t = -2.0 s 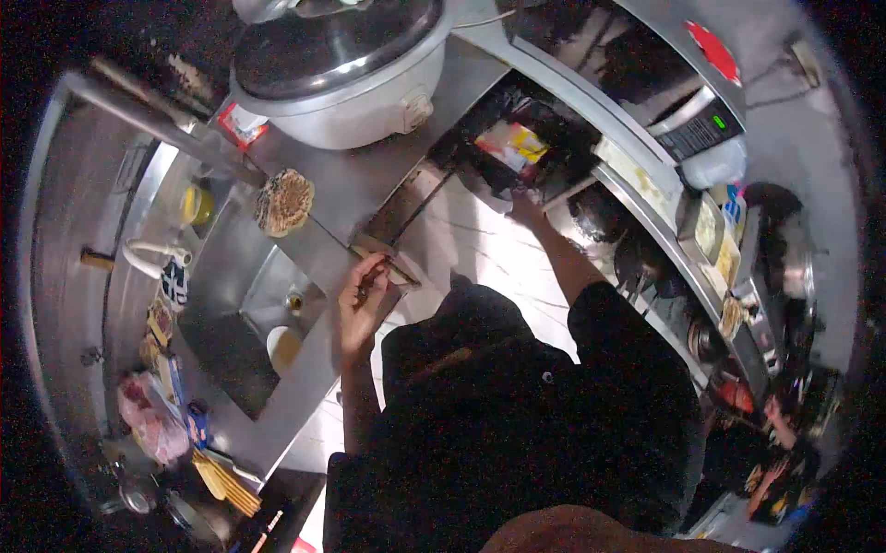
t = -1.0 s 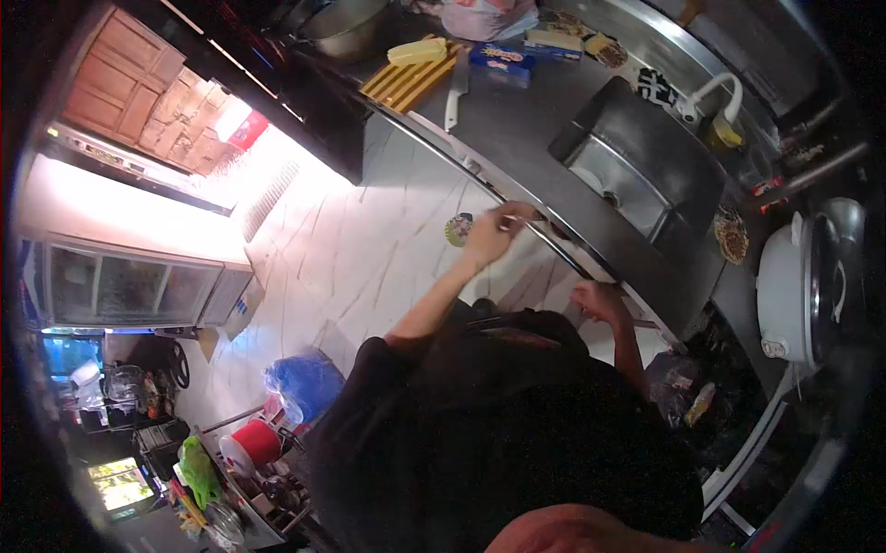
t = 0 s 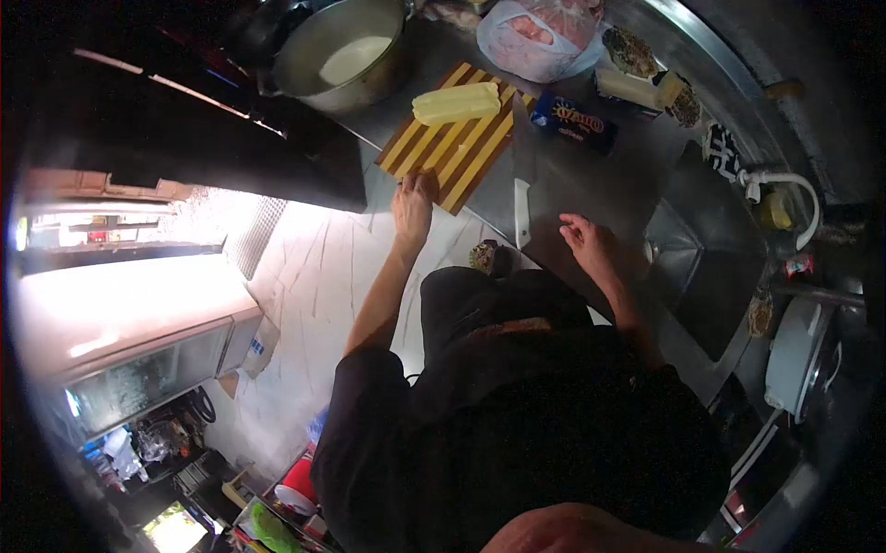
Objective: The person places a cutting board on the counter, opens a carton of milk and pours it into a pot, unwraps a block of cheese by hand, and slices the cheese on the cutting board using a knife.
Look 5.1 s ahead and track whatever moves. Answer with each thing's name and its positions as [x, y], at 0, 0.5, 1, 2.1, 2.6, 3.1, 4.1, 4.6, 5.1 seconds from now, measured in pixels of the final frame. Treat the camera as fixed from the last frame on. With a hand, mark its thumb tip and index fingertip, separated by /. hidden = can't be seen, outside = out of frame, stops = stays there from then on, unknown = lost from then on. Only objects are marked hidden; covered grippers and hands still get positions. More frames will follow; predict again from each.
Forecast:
striped wooden cutting board: [454, 138] [451, 134] [458, 136] [458, 136] [458, 136] [459, 136] [462, 154] [507, 175] [504, 179]
block of yellow cheese: [457, 104] [457, 104] [457, 104] [457, 104] [457, 104] [457, 104] [457, 104] [457, 104] [486, 156]
white-handled kitchen knife: [522, 169] [522, 169] [522, 169] [524, 177] [554, 184] [576, 130] [514, 212] [601, 168] [616, 188]
left hand: [428, 186]/[429, 175] [459, 152]/[460, 142] [345, 40]/[340, 41] [576, 136]/[589, 116] [474, 97]/[460, 64] [441, 99]/[442, 79] [459, 81]/[466, 71] [439, 141]/[435, 139] [503, 176]/[467, 124]
right hand: [561, 229]/[563, 217] [534, 207]/[538, 196] [525, 193]/[536, 186] [523, 224]/[543, 201] [532, 222]/[541, 225] [534, 153]/[549, 148] [470, 219]/[475, 216] [573, 193]/[588, 193] [578, 219]/[594, 218]

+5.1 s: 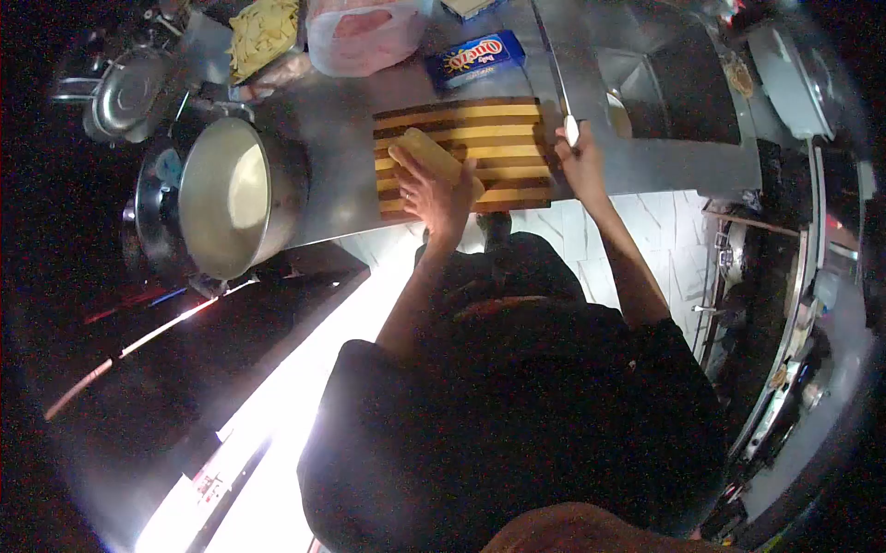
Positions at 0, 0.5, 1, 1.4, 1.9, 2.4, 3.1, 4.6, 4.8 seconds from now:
white-handled kitchen knife: [561, 86] [553, 165] [523, 188] [501, 181] [501, 180] [501, 178] [525, 181] [507, 172] [510, 173]
left hand: [468, 165]/[395, 153] [446, 174]/[405, 126] [462, 142]/[484, 92] [539, 82]/[551, 67] [523, 96]/[549, 87] [530, 93]/[540, 85] [544, 125]/[541, 115] [511, 123]/[514, 113] [505, 143]/[508, 137]
right hand: [558, 141]/[569, 129] [539, 219]/[554, 208] [517, 242]/[530, 242] [503, 233]/[514, 235] [502, 229]/[513, 233] [505, 216]/[519, 208] [527, 226]/[539, 225] [520, 213]/[527, 211] [523, 220]/[532, 209]

